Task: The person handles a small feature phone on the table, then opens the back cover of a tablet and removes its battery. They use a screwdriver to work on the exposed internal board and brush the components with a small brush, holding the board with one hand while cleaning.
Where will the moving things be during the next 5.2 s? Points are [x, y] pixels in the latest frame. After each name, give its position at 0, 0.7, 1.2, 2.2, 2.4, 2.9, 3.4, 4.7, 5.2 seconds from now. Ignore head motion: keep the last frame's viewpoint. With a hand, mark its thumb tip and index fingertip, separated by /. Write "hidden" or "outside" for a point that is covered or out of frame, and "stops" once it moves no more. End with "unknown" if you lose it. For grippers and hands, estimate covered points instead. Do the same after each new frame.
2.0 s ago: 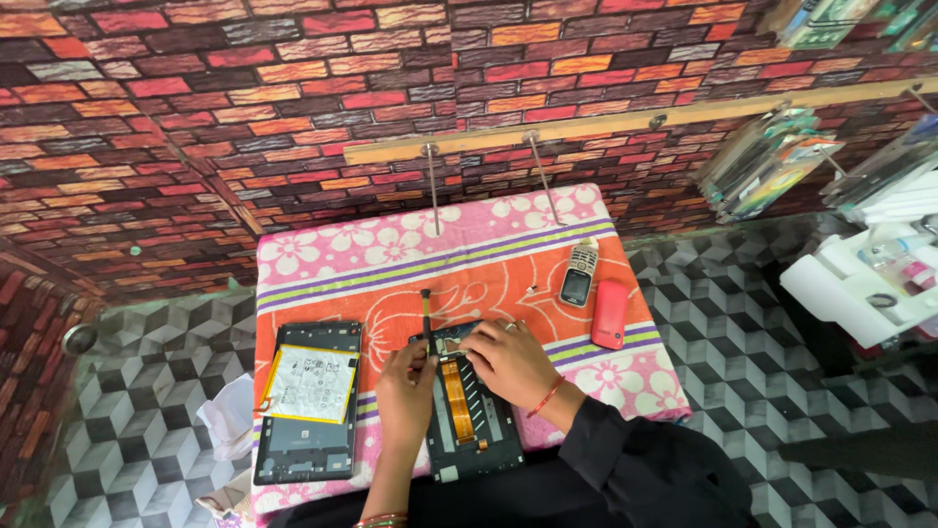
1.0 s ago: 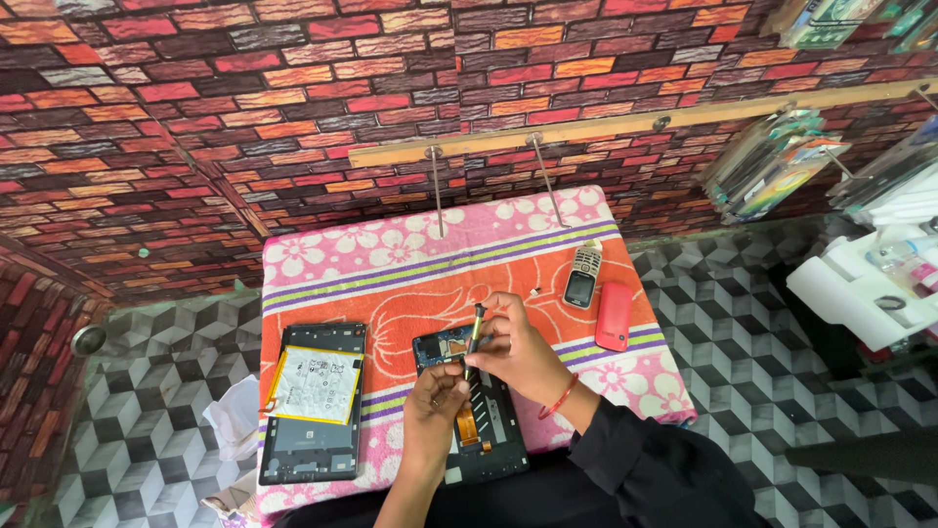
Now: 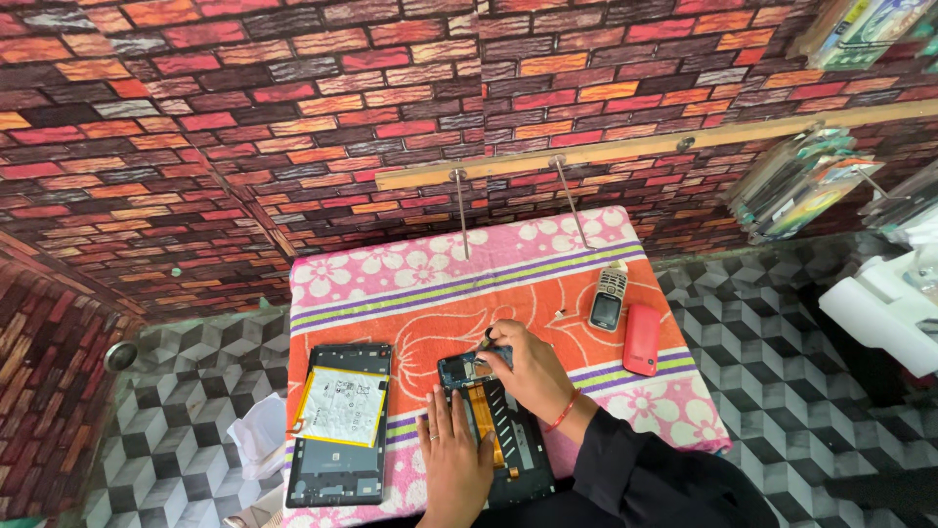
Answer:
left hand: [491, 435]/[451, 394] [495, 438]/[449, 395] [510, 464]/[452, 404] [513, 520]/[462, 420] [515, 520]/[465, 418] [516, 522]/[465, 419] [517, 521]/[466, 419] stops
right hand: [482, 356]/[496, 331] [480, 354]/[493, 332] [480, 352]/[491, 330] [472, 344]/[486, 315] [478, 341]/[486, 311] [479, 339]/[486, 312] [482, 341]/[482, 311] stops

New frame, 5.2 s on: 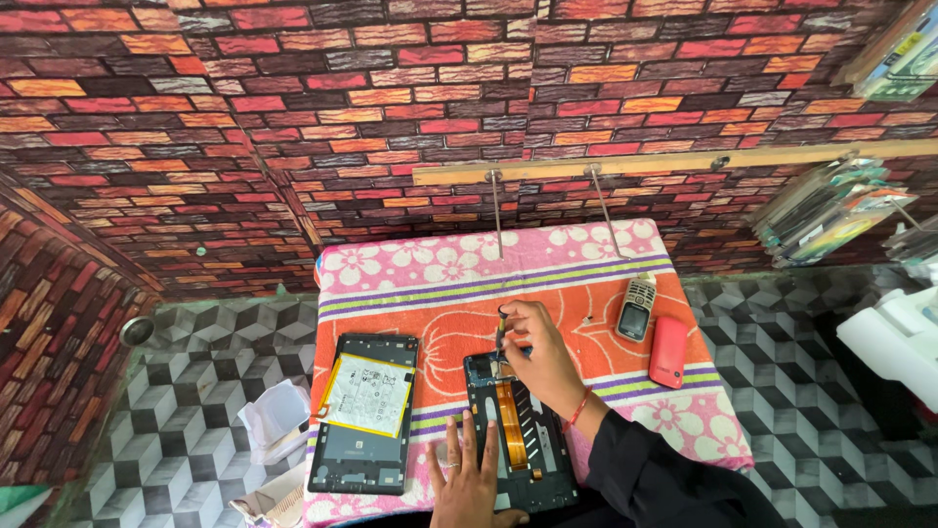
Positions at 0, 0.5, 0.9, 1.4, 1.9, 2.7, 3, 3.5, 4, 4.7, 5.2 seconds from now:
right hand: [501, 342]/[505, 310] [505, 341]/[512, 308] [503, 341]/[514, 308] [502, 341]/[513, 309] [501, 341]/[513, 309] [502, 337]/[515, 306] [503, 338]/[516, 306] [505, 338]/[515, 307] [502, 339]/[512, 309] [493, 360]/[501, 357] [498, 350]/[507, 345]

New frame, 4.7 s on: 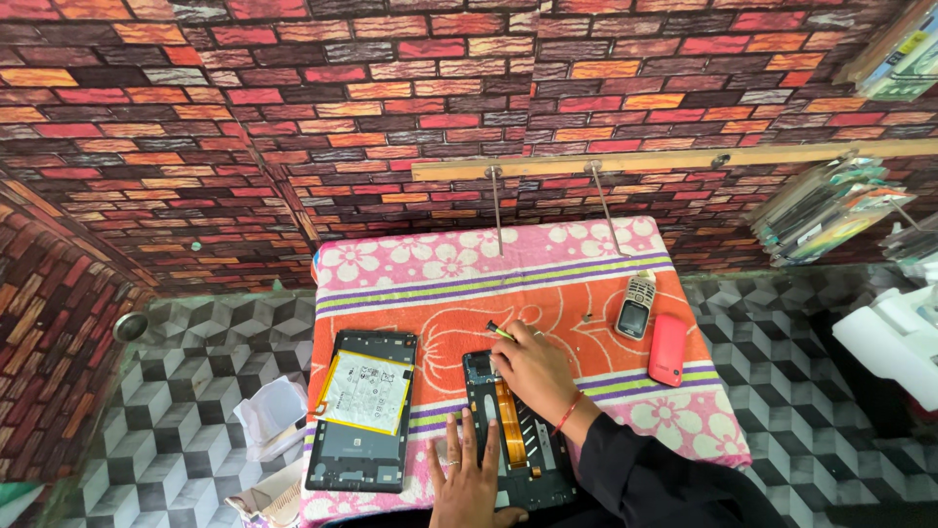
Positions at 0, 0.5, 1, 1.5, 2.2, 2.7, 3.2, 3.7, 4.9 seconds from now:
black and yellow screwdriver: [504, 334] [506, 323] [504, 327] [520, 316] [553, 336] [552, 388] [551, 388] [555, 357] [571, 356]
blue circuit board: [485, 365] [485, 365] [485, 365] [485, 365] [485, 365] [485, 365] [514, 366] [487, 350] [515, 433]
left hand: [523, 523]/[489, 418] [520, 518]/[485, 418] [519, 516]/[487, 418] [524, 517]/[489, 418] [485, 420]/[470, 374] [474, 391]/[473, 372] [468, 386]/[473, 370] [444, 381]/[441, 369] [469, 445]/[472, 423]
right hand: [492, 357]/[500, 354] [497, 347]/[505, 342] [496, 348]/[500, 345] [512, 341]/[521, 336] [546, 370]/[554, 363] [556, 423]/[540, 405] [560, 422]/[543, 401] [563, 392]/[548, 372] [559, 375]/[574, 341]

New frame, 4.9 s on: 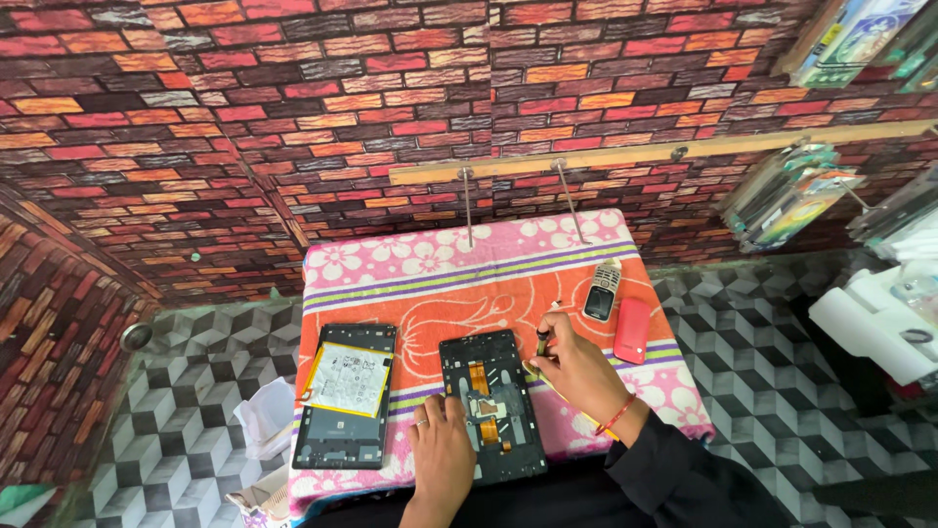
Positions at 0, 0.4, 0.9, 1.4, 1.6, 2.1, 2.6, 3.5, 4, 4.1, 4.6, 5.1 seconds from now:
black and yellow screwdriver: [544, 342] [549, 361] [546, 356] [535, 419] [531, 420] hidden hidden [589, 348] stops
blue circuit board: [485, 409] [487, 404] [487, 404] [487, 404] [487, 404] [487, 404] [466, 389] [471, 391] [478, 394] [482, 395] [479, 400] [474, 409]
yellow toothbrush: [583, 415] [583, 415] [583, 415] [583, 415] [583, 415] [583, 415] [583, 415] [575, 419] [512, 527] outside outside outside
black tablet body with orange ribbon cable: [492, 406] [492, 406] [492, 406] [492, 406] [489, 404] [474, 387] stops
left hand: [455, 433]/[457, 411] [479, 469]/[455, 411] [476, 482]/[446, 410] [480, 493]/[435, 406] [483, 471]/[442, 390] [454, 403]/[445, 373] [454, 392]/[443, 374] [461, 397]/[469, 367] [467, 406]/[476, 356] [469, 401]/[479, 360] [470, 400]/[480, 355] [452, 374]/[467, 364]
right hand: [535, 361]/[547, 328] [536, 372]/[554, 344] [542, 371]/[545, 336] [550, 475]/[554, 453] [545, 470]/[542, 449] [518, 455]/[518, 433] [508, 446]/[515, 426] [560, 406]/[565, 383] [533, 403]/[521, 386] [518, 411]/[506, 396] [503, 408]/[505, 392] [513, 398]/[513, 389]

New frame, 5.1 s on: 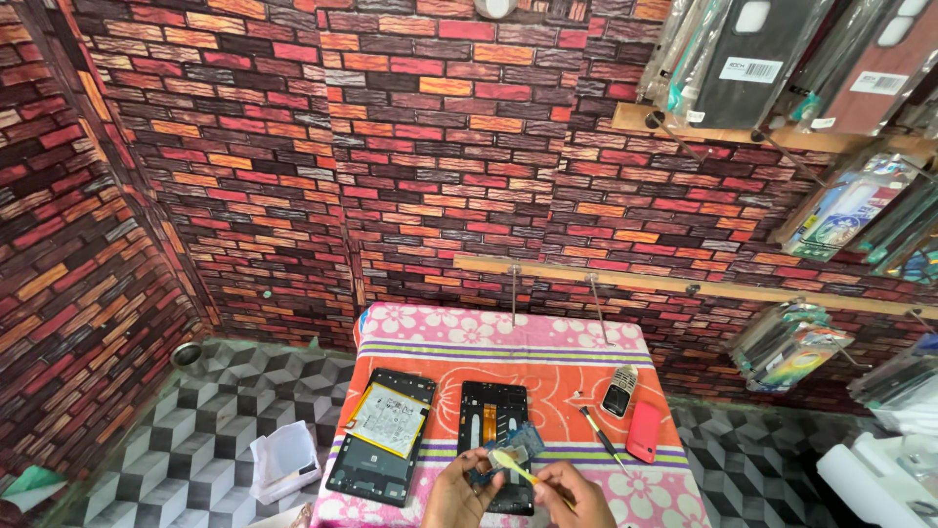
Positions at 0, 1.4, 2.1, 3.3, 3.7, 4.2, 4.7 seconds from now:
blue circuit board: [509, 453] [487, 460] [502, 456] [504, 461] [502, 459] [502, 465] [499, 470]
yellow toothbrush: [525, 474] [533, 464] [512, 501] [518, 489] [513, 492] [541, 460] [525, 479]
left hand: [480, 435]/[494, 430] [470, 467]/[484, 435] [473, 449]/[496, 435] [472, 449]/[496, 444] [475, 451]/[494, 445] [478, 455]/[497, 447] [472, 459]/[491, 454]
right hand: [527, 474]/[528, 465] [536, 477]/[535, 473] [525, 518]/[526, 512] [537, 503]/[537, 497] [531, 502]/[534, 496] [544, 486]/[546, 481] [540, 488]/[543, 483]

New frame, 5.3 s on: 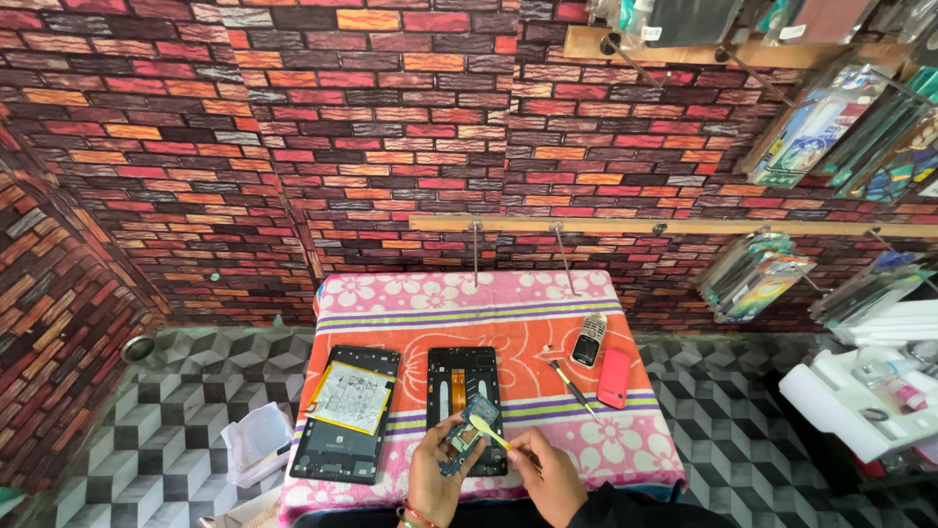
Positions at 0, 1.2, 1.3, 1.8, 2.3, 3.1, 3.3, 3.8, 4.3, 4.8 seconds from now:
blue circuit board: [467, 434] [468, 434] [469, 434] [475, 435] [472, 434] [462, 432] [460, 427] [460, 427] [462, 426] [491, 440]
yellow toothbrush: [500, 441] [509, 430] [494, 452] [480, 455] [504, 433] [502, 433] [480, 470] [500, 445] [474, 478] [475, 472]
left hand: [441, 422]/[461, 416] [443, 425]/[461, 416] [442, 425]/[461, 415] [445, 427]/[465, 421] [445, 425]/[464, 419] [438, 420]/[453, 417] [432, 417]/[446, 415] [432, 420]/[447, 416] [434, 420]/[451, 416] [440, 423]/[482, 423]
right hand: [516, 446]/[518, 441] [517, 452]/[518, 447] [512, 458]/[513, 452] [498, 471]/[499, 461] [514, 452]/[515, 446] [516, 455]/[516, 451] [502, 472]/[504, 468] [510, 465]/[511, 461] [495, 485]/[498, 480] [490, 482]/[492, 473]

